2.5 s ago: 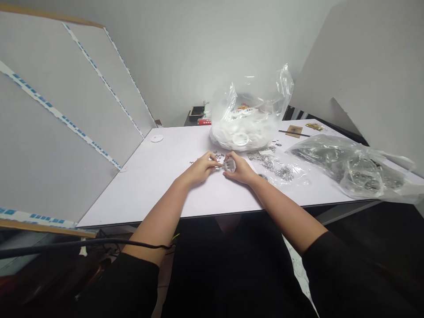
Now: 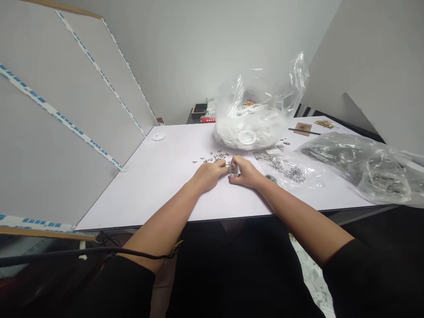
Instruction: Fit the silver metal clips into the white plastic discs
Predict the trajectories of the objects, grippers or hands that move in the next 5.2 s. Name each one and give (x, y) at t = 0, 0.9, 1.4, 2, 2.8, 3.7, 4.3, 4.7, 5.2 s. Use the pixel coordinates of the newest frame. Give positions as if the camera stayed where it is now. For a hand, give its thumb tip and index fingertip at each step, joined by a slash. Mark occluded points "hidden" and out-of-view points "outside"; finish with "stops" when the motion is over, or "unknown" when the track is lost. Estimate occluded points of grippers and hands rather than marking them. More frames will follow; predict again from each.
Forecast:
white plastic disc: (234, 170) (234, 169) (230, 161) (230, 159) (237, 152) hidden hidden hidden hidden
white plastic disc: (158, 137) (158, 137) (158, 137) (158, 137) (158, 137) (195, 139) (219, 140) (232, 148) (236, 150)
left hand: (219, 172)/(225, 175) (222, 172)/(227, 175) (231, 166)/(228, 164) (231, 162)/(225, 165) (227, 160)/(227, 156) (165, 137)/(159, 138) (213, 152)/(216, 150) (212, 148)/(214, 146) (220, 153)/(219, 151)
right hand: (231, 177)/(236, 169) (230, 176)/(235, 167) (235, 154)/(231, 160) (234, 155)/(229, 166) (237, 153)/(241, 158) (226, 138)/(221, 140) (226, 154)/(216, 141) (235, 152)/(229, 151) (238, 153)/(231, 151)

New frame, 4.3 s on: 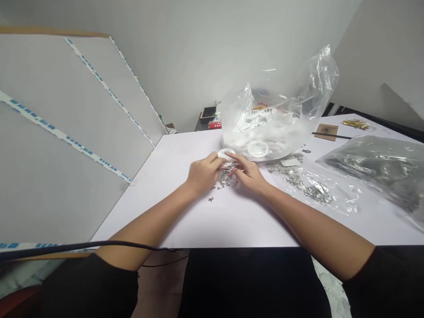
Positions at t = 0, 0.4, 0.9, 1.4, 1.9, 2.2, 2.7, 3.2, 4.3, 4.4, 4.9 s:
white plastic disc: (226, 155) (242, 171) (251, 170) (252, 170) (245, 174) (240, 178) (241, 180) (243, 180) (239, 182) stops
small silver metal clip: hidden hidden hidden hidden (214, 157) (215, 165) (221, 168) (222, 167) stops
left hand: (220, 167)/(223, 163) (220, 160)/(222, 157) (229, 165)/(228, 162) (227, 167)/(224, 162) (219, 164)/(219, 162) (225, 165)/(224, 164) (231, 169)/(231, 167) (234, 168)/(231, 167) stops
right hand: (234, 170)/(223, 156) (245, 168)/(237, 166) (248, 168)/(241, 165) (250, 166)/(242, 164) (245, 170)/(239, 168) (243, 170)/(242, 166) (243, 168)/(242, 162) (238, 174)/(239, 159) (238, 173)/(236, 169) stops

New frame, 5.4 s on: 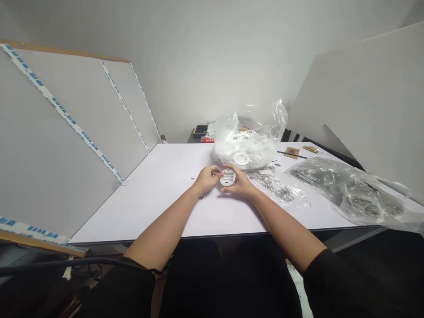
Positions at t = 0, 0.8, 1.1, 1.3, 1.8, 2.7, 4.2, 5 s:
left hand: (223, 174)/(221, 175) (226, 180)/(220, 177) (225, 178)/(221, 177) (224, 179)/(221, 179) (220, 180)/(218, 180) (218, 178)/(220, 176) (219, 184)/(224, 185) (217, 184)/(222, 187)
right hand: (220, 191)/(221, 167) (221, 188)/(221, 171) (222, 188)/(221, 170) (222, 188)/(221, 171) (221, 190)/(219, 174) (228, 192)/(224, 176) (227, 195)/(226, 182) (227, 195)/(227, 183)

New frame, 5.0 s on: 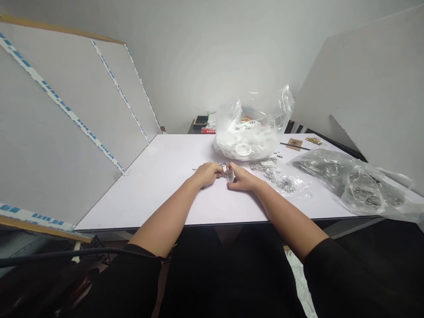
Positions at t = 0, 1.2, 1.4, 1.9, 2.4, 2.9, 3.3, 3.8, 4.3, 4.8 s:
left hand: (218, 174)/(223, 177) (217, 174)/(222, 178) (218, 174)/(223, 178) (216, 176)/(220, 180) (217, 176)/(222, 180) (220, 176)/(224, 179) (220, 176)/(224, 179) (218, 177)/(221, 181) (221, 173)/(226, 175) (229, 168)/(225, 168)
right hand: (229, 186)/(228, 173) (228, 185)/(228, 173) (227, 185)/(228, 173) (228, 185)/(229, 173) (227, 185)/(229, 173) (227, 185)/(229, 173) (227, 185)/(229, 173) (227, 184)/(230, 173) (227, 181)/(231, 169) (232, 159)/(227, 166)

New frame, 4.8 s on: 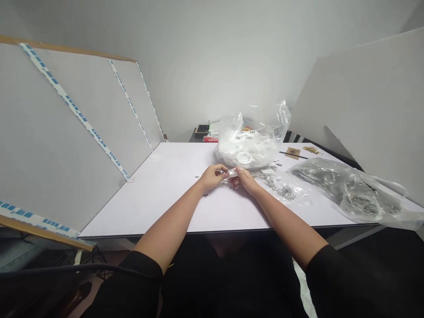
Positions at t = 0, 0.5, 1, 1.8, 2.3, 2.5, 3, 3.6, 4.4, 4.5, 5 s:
left hand: (232, 175)/(228, 175) (232, 173)/(227, 175) (231, 171)/(227, 174) (232, 177)/(228, 177) (229, 178)/(225, 176) (228, 178)/(224, 177) (199, 170)/(201, 170) (203, 174)/(206, 175) (211, 174)/(214, 174) (212, 174)/(215, 174) (208, 172)/(212, 172)
right hand: (235, 167)/(230, 173) (235, 168)/(230, 176) (236, 168)/(229, 173) (235, 169)/(229, 175) (233, 169)/(230, 176) (232, 169)/(230, 176) (231, 172)/(234, 174) (230, 180)/(232, 173) stops

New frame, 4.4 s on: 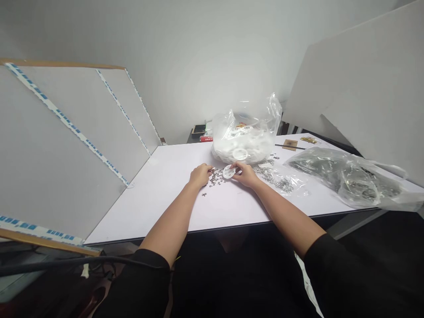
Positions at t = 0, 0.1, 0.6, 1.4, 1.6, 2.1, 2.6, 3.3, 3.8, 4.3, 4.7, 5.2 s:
left hand: (209, 173)/(212, 173) (210, 173)/(213, 173) (206, 171)/(209, 171) (210, 177)/(212, 177) (210, 177)/(210, 177) (221, 173)/(219, 172) (220, 174)/(220, 173) (221, 172)/(221, 170) (220, 170)/(220, 169) (217, 173)/(221, 173) (221, 171)/(222, 170) (222, 171)/(221, 170)

